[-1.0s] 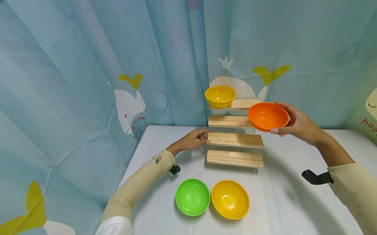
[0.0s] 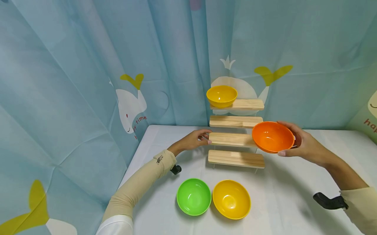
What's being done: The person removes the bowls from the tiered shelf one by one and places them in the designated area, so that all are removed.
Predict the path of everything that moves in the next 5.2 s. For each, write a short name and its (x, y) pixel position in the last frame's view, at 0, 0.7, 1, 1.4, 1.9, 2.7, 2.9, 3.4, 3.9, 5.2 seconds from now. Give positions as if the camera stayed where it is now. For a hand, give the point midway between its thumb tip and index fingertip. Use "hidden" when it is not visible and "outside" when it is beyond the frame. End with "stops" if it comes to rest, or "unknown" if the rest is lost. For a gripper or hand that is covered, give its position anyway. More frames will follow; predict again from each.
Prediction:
orange plastic bowl: (273, 137) (272, 154) (272, 166) (270, 176) (271, 187) (270, 196) (271, 197) stops
right hand: (285, 138) (284, 154) (284, 165) (282, 175) (284, 186) (283, 194) (283, 194) (286, 196) (285, 197) (293, 190)

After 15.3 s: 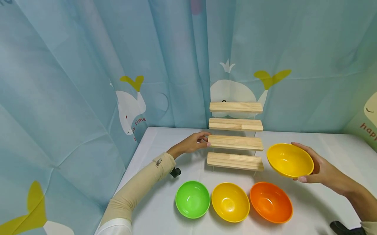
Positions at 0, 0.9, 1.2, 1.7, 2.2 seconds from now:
yellow plastic bowl: (290, 161) (303, 183) (306, 190) (311, 198) (313, 203)
right hand: (301, 159) (313, 179) (316, 185) (320, 194) (324, 199)

